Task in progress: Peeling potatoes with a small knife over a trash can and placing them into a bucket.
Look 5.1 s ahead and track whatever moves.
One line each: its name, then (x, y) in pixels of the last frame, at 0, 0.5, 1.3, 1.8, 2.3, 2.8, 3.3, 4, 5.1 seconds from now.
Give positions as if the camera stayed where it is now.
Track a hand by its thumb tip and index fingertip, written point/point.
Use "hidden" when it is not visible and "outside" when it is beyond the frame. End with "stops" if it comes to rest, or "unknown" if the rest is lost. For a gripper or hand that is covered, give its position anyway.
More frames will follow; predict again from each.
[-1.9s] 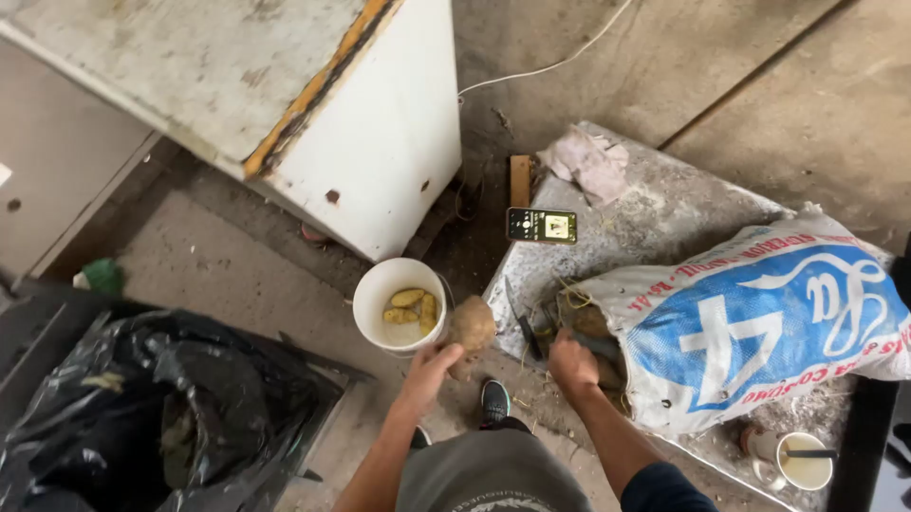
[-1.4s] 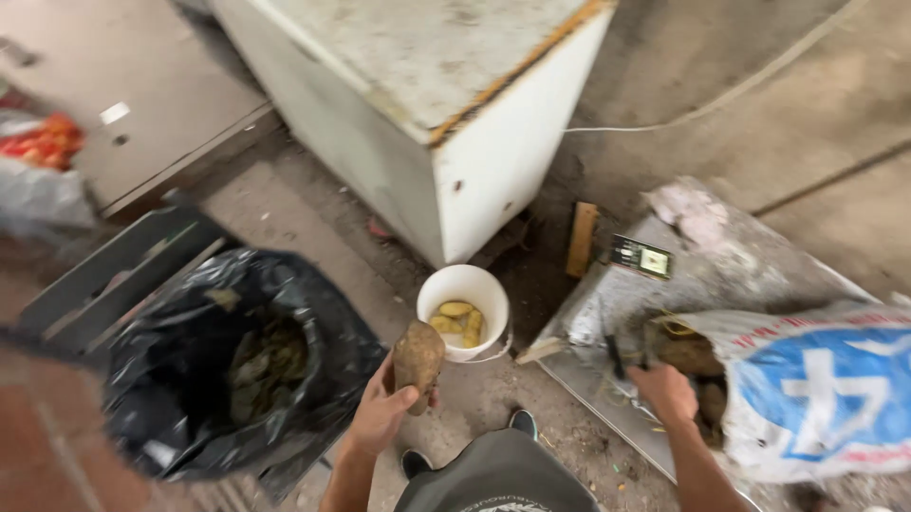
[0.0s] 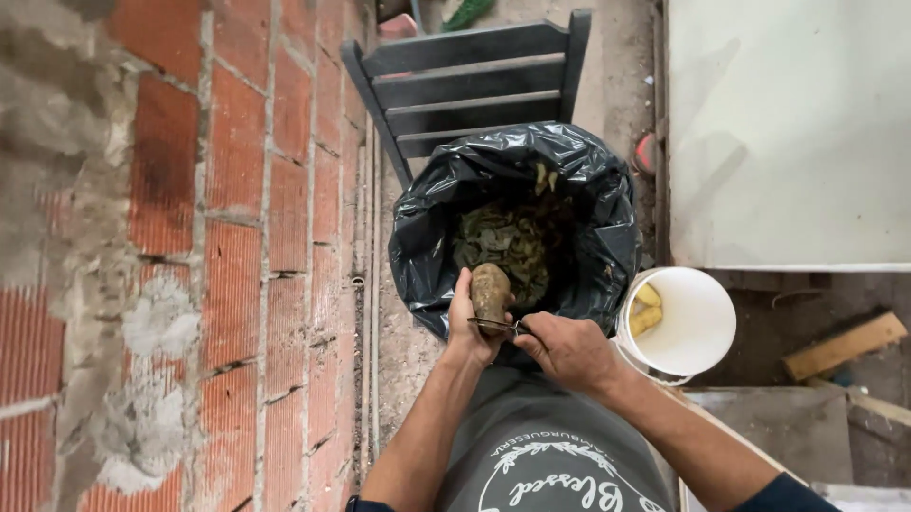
large potato: (490, 296) (483, 302) (481, 308) (488, 297) (487, 288) (496, 311) (485, 289) (485, 299) (476, 283)
small dark peeler: (500, 326) (501, 276) (523, 258) (522, 269) (509, 317) (526, 287) (498, 325) (530, 275) (490, 314)
left hand: (464, 270)/(501, 283) (471, 263)/(497, 287) (466, 269)/(498, 278) (467, 272)/(495, 269) (464, 247)/(511, 266) (479, 267)/(518, 292) (461, 252)/(504, 269) (463, 262)/(509, 282) (444, 262)/(491, 265)
right hand: (518, 341)/(528, 329) (510, 287)/(528, 292) (530, 271)/(546, 278) (532, 285)/(534, 286) (522, 326)/(535, 314) (529, 293)/(548, 298) (515, 340)/(525, 326) (544, 291)/(558, 295) (509, 331)/(517, 329)

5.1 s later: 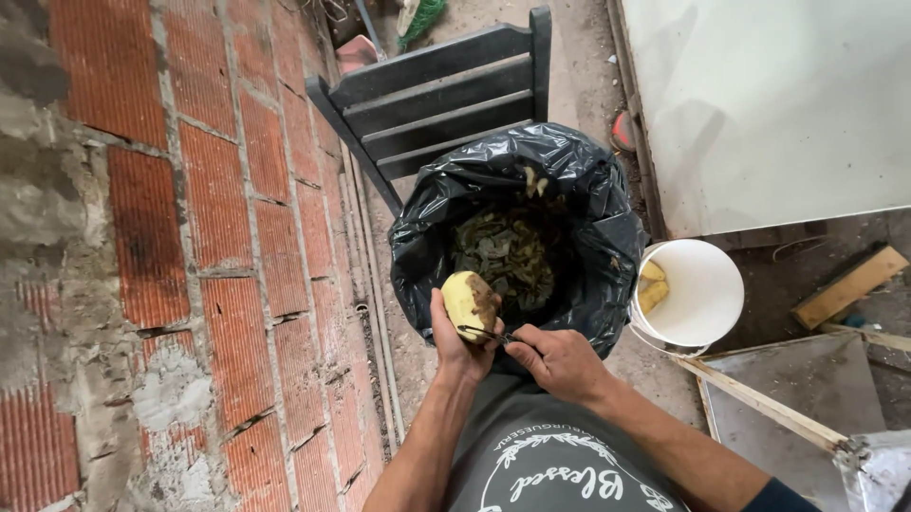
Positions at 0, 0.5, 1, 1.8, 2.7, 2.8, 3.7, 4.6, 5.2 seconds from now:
large potato: (471, 304) (469, 309) (479, 321) (475, 316) (479, 335) (482, 332) (491, 324) (480, 317) (481, 314)
small dark peeler: (490, 336) (491, 328) (504, 299) (510, 301) (496, 305) (497, 302) (530, 282) (514, 327) (496, 311)
left hand: (436, 288)/(483, 284) (428, 295)/(475, 284) (445, 299)/(496, 305) (441, 285)/(493, 294) (450, 297)/(497, 317) (452, 299)/(499, 317) (464, 284)/(515, 310) (445, 282)/(498, 296) (453, 286)/(493, 296)
right hand: (511, 350)/(519, 346) (515, 340)/(526, 339) (510, 319)/(527, 315) (521, 312)/(529, 313) (507, 314)/(526, 315) (507, 314)/(528, 315) (537, 296)/(549, 298) (534, 335)/(541, 328) (512, 325)/(532, 321)

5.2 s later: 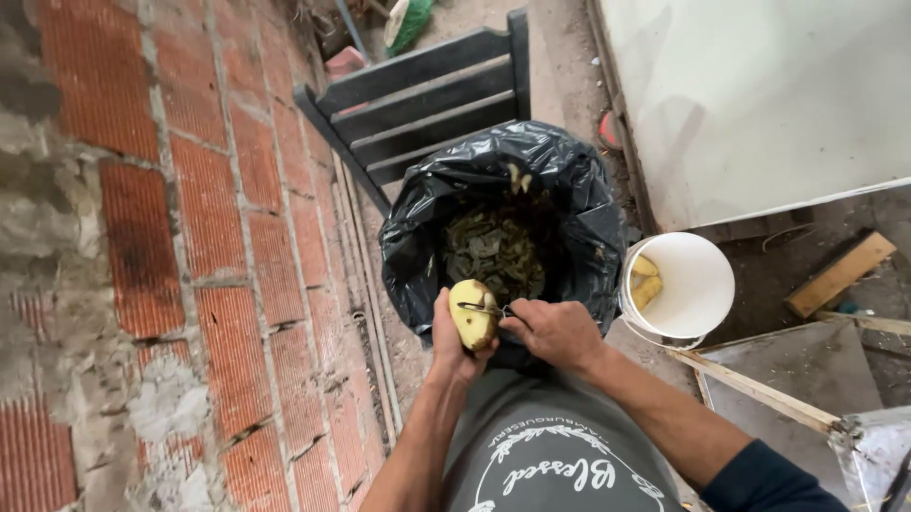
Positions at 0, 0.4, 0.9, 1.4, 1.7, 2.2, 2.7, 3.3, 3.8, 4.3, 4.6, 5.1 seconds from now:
large potato: (474, 314) (467, 317) (474, 315) (478, 315) (489, 320) (486, 325) (478, 328) (489, 334) (483, 324) (483, 326) (482, 322) (470, 313)
small dark peeler: (488, 310) (521, 311) (489, 305) (491, 307) (513, 276) (519, 282) (517, 306) (521, 280) (498, 314) (504, 315) (509, 303) (503, 338)
left hand: (446, 288)/(485, 296) (431, 285)/(479, 292) (441, 287)/(480, 294) (447, 285)/(486, 297) (461, 287)/(503, 307) (458, 290)/(502, 302) (455, 289)/(496, 307) (464, 292)/(506, 310) (457, 290)/(496, 308) (459, 286)/(502, 306) (450, 286)/(501, 305) (438, 282)/(479, 293)
right hand: (505, 323)/(524, 318) (531, 312)/(544, 312) (505, 319)/(524, 313) (505, 321)/(525, 315) (526, 293)/(543, 294) (530, 295)/(541, 302) (530, 299)/(537, 302) (527, 297)/(545, 298) (519, 327)/(529, 317) (529, 323)/(538, 317) (529, 311)/(535, 309) (514, 347)/(522, 335)

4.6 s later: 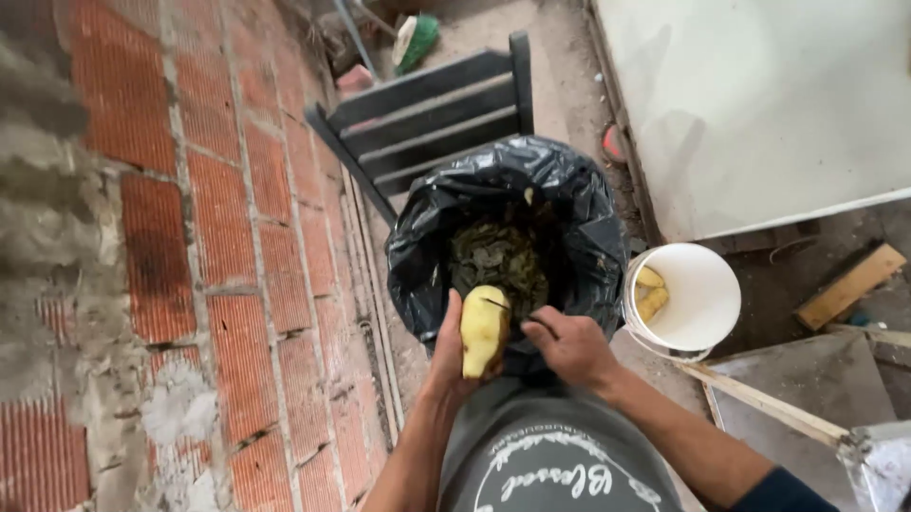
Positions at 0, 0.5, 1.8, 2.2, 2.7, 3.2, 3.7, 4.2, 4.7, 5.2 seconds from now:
small dark peeler: (511, 311) (504, 346) (512, 326) (508, 307) (520, 302) (506, 330) (517, 301) (530, 309) (515, 314) (492, 329)
left hand: (453, 294)/(503, 314) (442, 290)/(481, 301) (441, 283)/(487, 294) (463, 293)/(497, 309) (464, 300)/(505, 316) (449, 289)/(490, 301) (464, 292)/(507, 310) (471, 316)/(487, 298) (443, 293)/(488, 300) (453, 293)/(486, 301)
right hand: (531, 319)/(537, 317) (516, 355)/(524, 344) (523, 335)/(534, 328) (516, 317)/(533, 313) (524, 315)/(540, 317) (506, 351)/(521, 340) (519, 321)/(537, 323) (533, 311)/(541, 321) (532, 329)/(537, 322) (503, 350)/(519, 340)

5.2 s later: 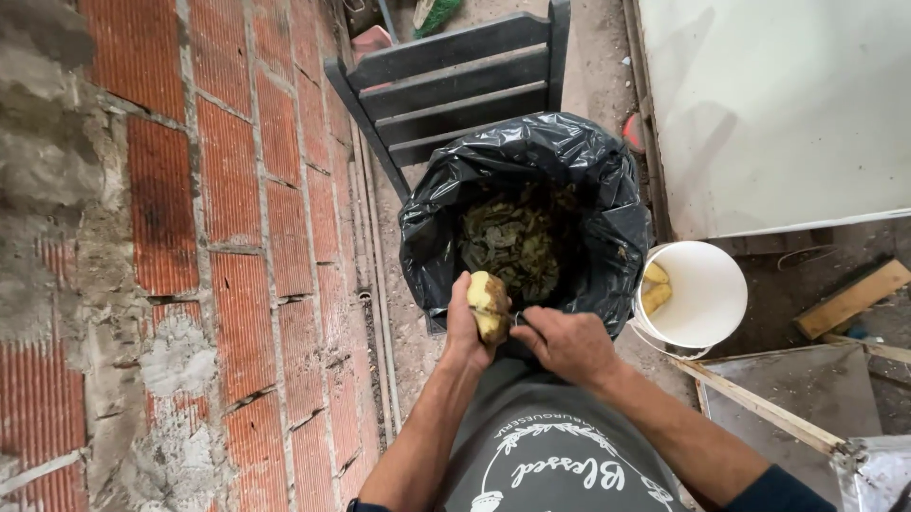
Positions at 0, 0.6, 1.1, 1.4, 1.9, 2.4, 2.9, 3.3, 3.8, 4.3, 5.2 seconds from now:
large potato: (488, 306) (494, 317) (486, 302) (483, 304) (480, 309) (481, 315) (490, 312) (486, 321) (478, 324) (471, 318) (482, 309)
small dark peeler: (503, 314) (521, 302) (526, 312) (508, 332) (500, 307) (501, 295) (536, 299) (505, 301) (500, 294) (499, 286) (537, 271)
left hand: (462, 274)/(496, 285) (468, 285)/(506, 296) (455, 270)/(496, 277) (452, 275)/(487, 279) (445, 281)/(481, 280) (457, 282)/(493, 294) (463, 276)/(505, 284) (463, 284)/(506, 295) (456, 288)/(494, 295) (453, 279)/(493, 289) (467, 264)/(504, 290)
right hand: (513, 336)/(529, 327) (521, 320)/(536, 318) (537, 323)/(547, 327) (514, 348)/(532, 343) (515, 323)/(529, 322) (515, 313)/(534, 313) (545, 302)/(547, 303) (522, 316)/(534, 314) (510, 307)/(529, 309) (509, 303)/(528, 303) (542, 283)/(558, 294)

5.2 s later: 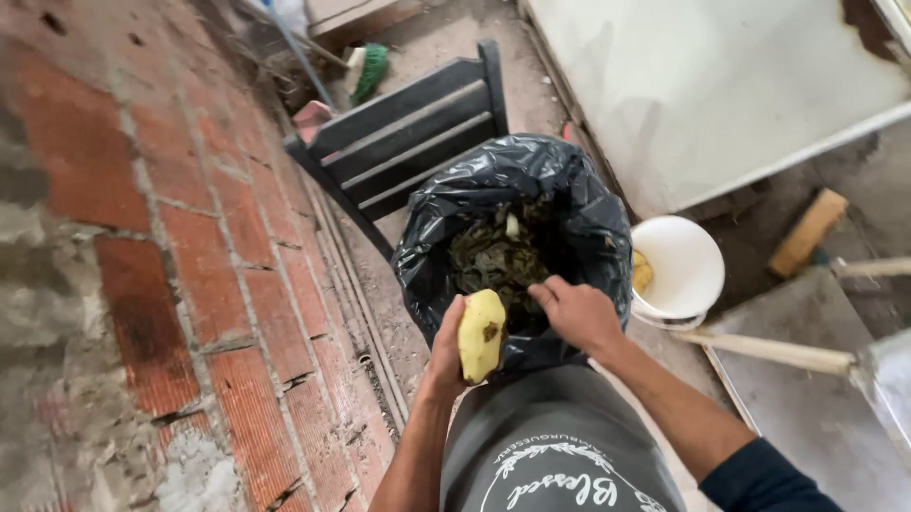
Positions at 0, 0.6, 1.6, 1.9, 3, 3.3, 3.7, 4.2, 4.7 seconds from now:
large potato: (481, 334) (482, 325) (477, 326) (474, 322) (458, 305) (467, 312) (462, 310) (465, 321) (477, 322)
small dark peeler: (522, 286) (495, 330) (511, 297) (486, 318) (477, 326) (514, 296) (494, 309) (510, 292) (500, 288)
left hand: (455, 296)/(497, 311) (456, 290)/(495, 299) (446, 292)/(490, 298) (444, 291)/(488, 299) (426, 285)/(457, 279) (430, 288)/(464, 281) (433, 284)/(468, 282) (439, 289)/(475, 290) (454, 296)/(482, 295)
right hand: (530, 296)/(548, 302) (514, 343)/(521, 331) (522, 302)/(532, 301) (504, 334)/(520, 326) (498, 338)/(505, 326) (518, 300)/(531, 297) (504, 321)/(513, 310) (522, 297)/(532, 300) (509, 304)/(526, 302)

